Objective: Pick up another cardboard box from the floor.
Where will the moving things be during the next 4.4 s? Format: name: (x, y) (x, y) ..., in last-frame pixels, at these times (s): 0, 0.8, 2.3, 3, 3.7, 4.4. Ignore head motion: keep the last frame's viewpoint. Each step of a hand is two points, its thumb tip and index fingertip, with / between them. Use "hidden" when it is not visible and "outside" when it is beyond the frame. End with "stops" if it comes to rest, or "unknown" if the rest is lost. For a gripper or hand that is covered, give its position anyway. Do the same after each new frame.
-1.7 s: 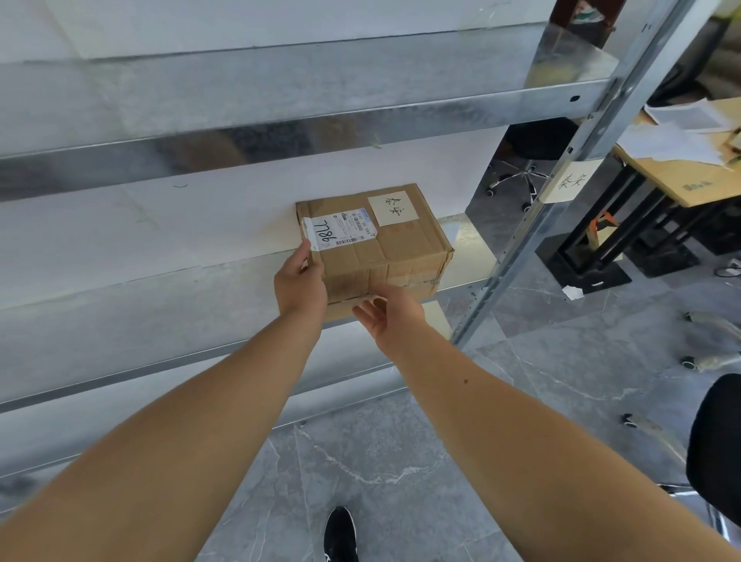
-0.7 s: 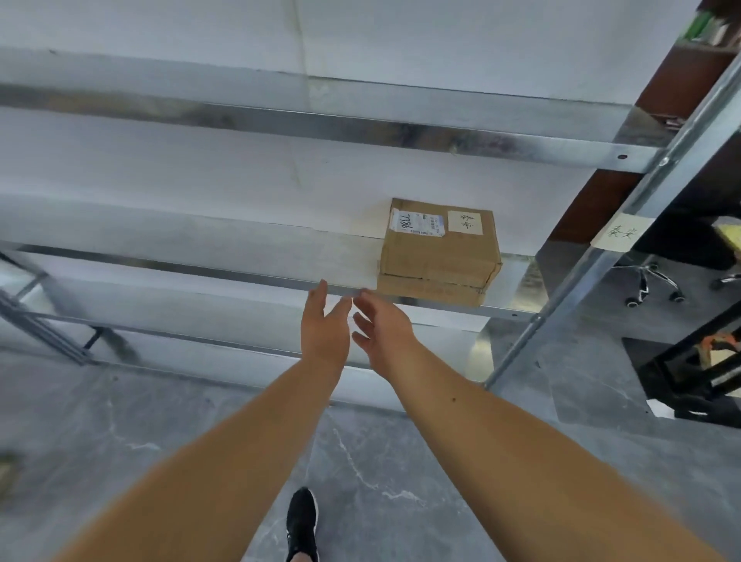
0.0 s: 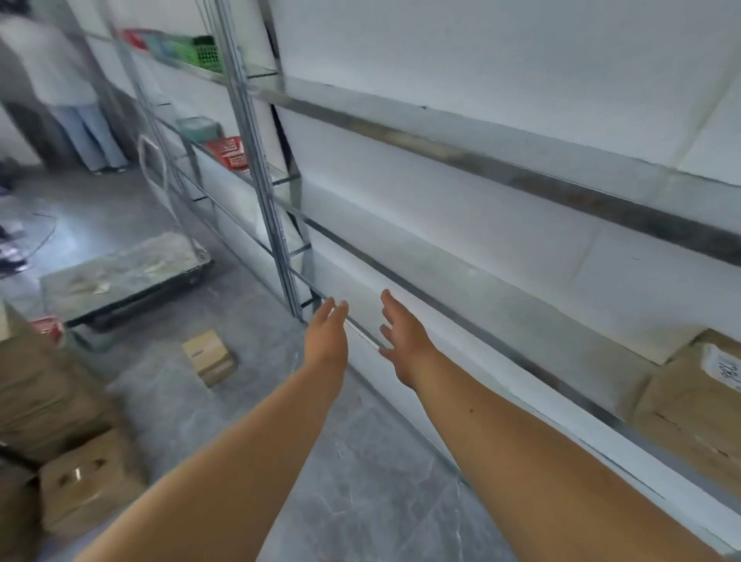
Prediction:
left hand: (342, 302)/(332, 295) (199, 249)/(202, 257) (110, 212)/(110, 223) (119, 229)/(123, 242) (135, 268)/(138, 282) (162, 310)/(165, 322)
right hand: (382, 290)/(384, 294) (234, 227)/(240, 243) (142, 203)/(145, 219) (154, 213)/(160, 227) (168, 248)/(175, 261) (187, 285)/(195, 295)

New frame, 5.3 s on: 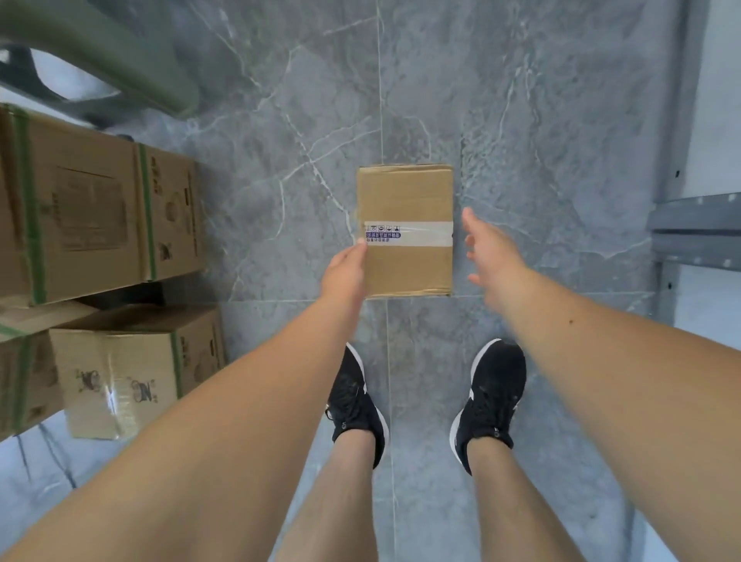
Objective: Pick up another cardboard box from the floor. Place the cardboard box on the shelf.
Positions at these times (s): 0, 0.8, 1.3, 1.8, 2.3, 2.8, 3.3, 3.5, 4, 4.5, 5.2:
small cardboard box with white tape and 济南 note: (406, 231) (405, 228) (389, 191) outside hidden hidden hidden hidden hidden hidden hidden
left hand: (362, 240)/(359, 250) (365, 198)/(382, 222) (315, 153)/(359, 185) outside unknown
right hand: (464, 211)/(457, 224) (455, 201)/(425, 220) (468, 143)/(421, 180) outside unknown

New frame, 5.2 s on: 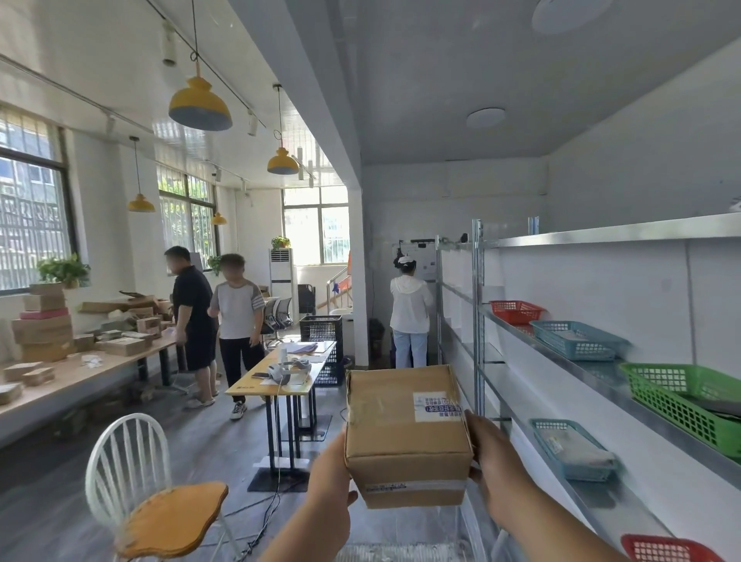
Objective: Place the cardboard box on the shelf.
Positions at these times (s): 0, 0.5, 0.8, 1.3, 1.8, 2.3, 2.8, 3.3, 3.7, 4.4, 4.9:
small cardboard box with white tape and 济南 note: (408, 435) (417, 440) (413, 437) (407, 429) (410, 427) (408, 422) (418, 411) (409, 390) (407, 375) (423, 367) (417, 351)
left hand: (351, 429)/(365, 440) (355, 434)/(372, 443) (353, 429)/(370, 439) (345, 415)/(365, 425) (328, 397)/(363, 407) (331, 388)/(350, 393) (357, 390)/(369, 388) (368, 378)/(333, 352) (362, 351)/(307, 320) (366, 383)/(333, 373) (324, 378)/(339, 385)
right hand: (461, 410)/(445, 419) (472, 423)/(453, 431) (469, 424)/(450, 430) (462, 412)/(442, 420) (473, 397)/(452, 405) (467, 388)/(444, 398) (460, 402)/(453, 404) (436, 438)/(451, 371) (439, 425)/(467, 384) (468, 375)/(475, 363) (453, 367)/(459, 356)

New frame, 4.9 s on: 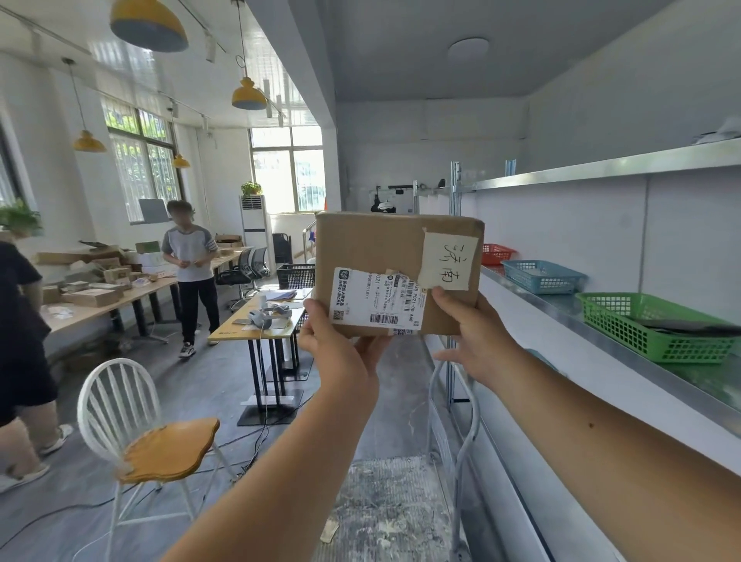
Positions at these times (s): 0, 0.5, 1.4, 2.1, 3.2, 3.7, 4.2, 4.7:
small cardboard box with white tape and 济南 note: (398, 275) (395, 282) (396, 313) (384, 301) (395, 313) (417, 322) (495, 339) (730, 387)
left hand: (313, 299)/(326, 308) (323, 339)/(324, 305) (327, 363)/(331, 325) (322, 296)/(345, 310) (330, 311)/(360, 313) (354, 318)/(386, 324) (425, 332)/(457, 338) (605, 361)/(641, 372)
right hand: (431, 288)/(437, 280) (431, 294)/(440, 284) (425, 289)/(419, 289) (437, 286)/(421, 285) (450, 299)/(417, 309) (477, 311)/(447, 318) (574, 332)/(532, 336) outside

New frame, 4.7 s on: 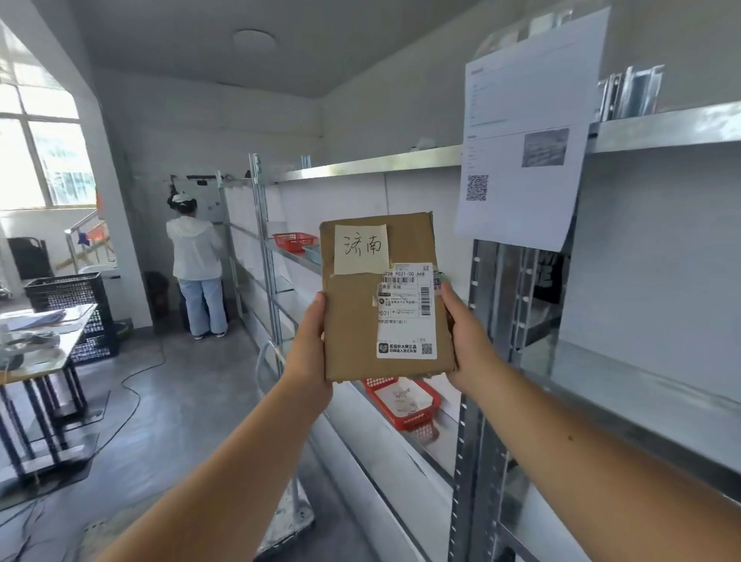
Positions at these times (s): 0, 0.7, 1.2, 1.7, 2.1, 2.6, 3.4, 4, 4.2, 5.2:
small cardboard box with white tape and 济南 note: (387, 298) (626, 328) outside hidden hidden hidden hidden hidden hidden hidden
left hand: (324, 296)/(351, 301) (515, 310)/(559, 317) outside unknown
right hand: (439, 286)/(412, 294) outside/(666, 327) unknown

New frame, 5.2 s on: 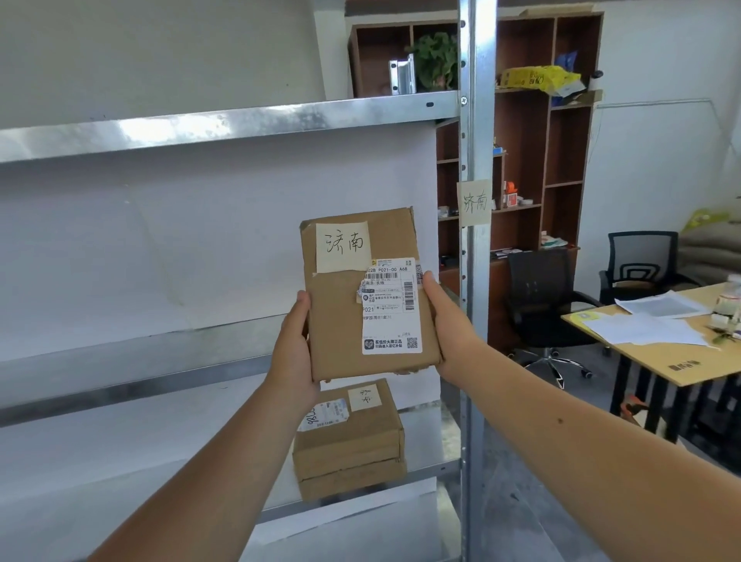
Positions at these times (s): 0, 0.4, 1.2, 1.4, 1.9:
small cardboard box with white tape and 济南 note: (369, 295) (340, 324) (329, 323) (326, 323) (332, 302)
left hand: (306, 294)/(336, 295) (280, 318)/(310, 321) (243, 319)/(283, 321) (241, 316)/(265, 318) (316, 332)/(284, 318)
right hand: (424, 276)/(399, 293) (388, 302)/(376, 323) (356, 319)/(387, 319) (345, 326)/(394, 321) (313, 289)/(376, 319)

